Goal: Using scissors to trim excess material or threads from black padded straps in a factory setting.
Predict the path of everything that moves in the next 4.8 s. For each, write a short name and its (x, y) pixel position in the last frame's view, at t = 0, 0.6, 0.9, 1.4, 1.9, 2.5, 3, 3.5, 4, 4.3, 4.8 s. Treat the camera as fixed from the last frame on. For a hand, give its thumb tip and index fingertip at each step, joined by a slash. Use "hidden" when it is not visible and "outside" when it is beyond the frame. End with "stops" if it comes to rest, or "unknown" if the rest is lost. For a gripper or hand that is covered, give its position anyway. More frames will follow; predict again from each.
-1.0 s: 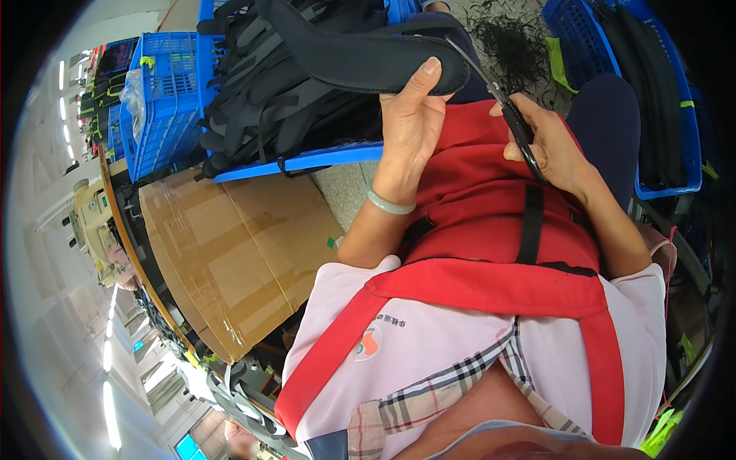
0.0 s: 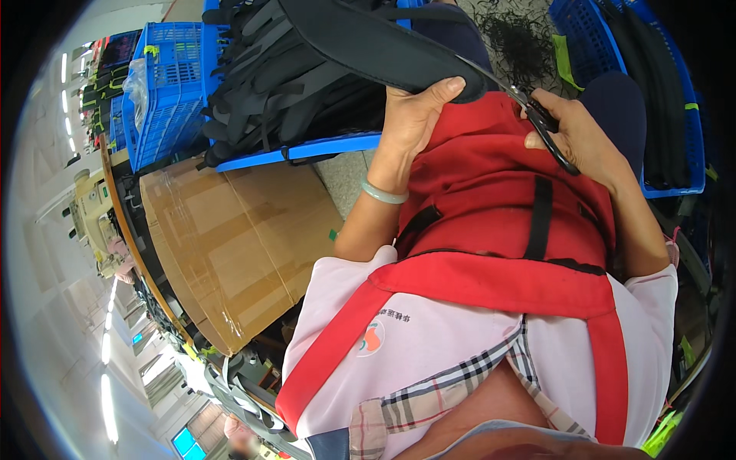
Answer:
black padded strap: (379, 48) (393, 52) (396, 55) (398, 58) (417, 86) (451, 98) (445, 75) (444, 72) (448, 79) (450, 83) (461, 93)
black-handled scissors: (529, 109) (527, 114) (528, 111) (526, 111) (533, 83) (550, 90) (536, 92) (541, 90) (547, 94) (555, 96) (572, 102)
left hand: (459, 85)/(446, 64) (471, 100)/(462, 80) (471, 101)/(462, 80) (473, 105)/(463, 82) (508, 130)/(513, 111) (505, 90)/(504, 77) (490, 54)/(485, 41) (495, 50)/(487, 37) (500, 56)/(490, 44) (505, 65)/(496, 51) (511, 80)/(505, 65)
right hand: (519, 146)/(542, 122) (518, 157)/(545, 123) (520, 157)/(542, 123) (519, 155)/(542, 127) (505, 106)/(514, 101) (535, 118)/(546, 105) (520, 142)/(538, 98) (525, 130)/(543, 92) (531, 132)/(555, 109) (541, 132)/(565, 109) (562, 138)/(585, 116)

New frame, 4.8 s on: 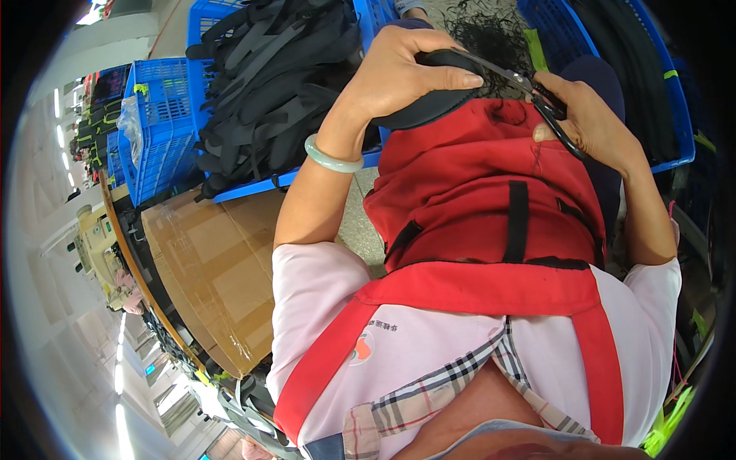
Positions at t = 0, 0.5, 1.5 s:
black padded strap: (423, 107) (444, 105) (401, 89)
black-handled scissors: (535, 95) (497, 68) (583, 85)
left hand: (469, 85)/(462, 72) (485, 55)/(480, 55) (374, 83)/(369, 73)
right hand: (527, 134)/(551, 106) (484, 100)/(495, 90) (558, 112)/(548, 90)

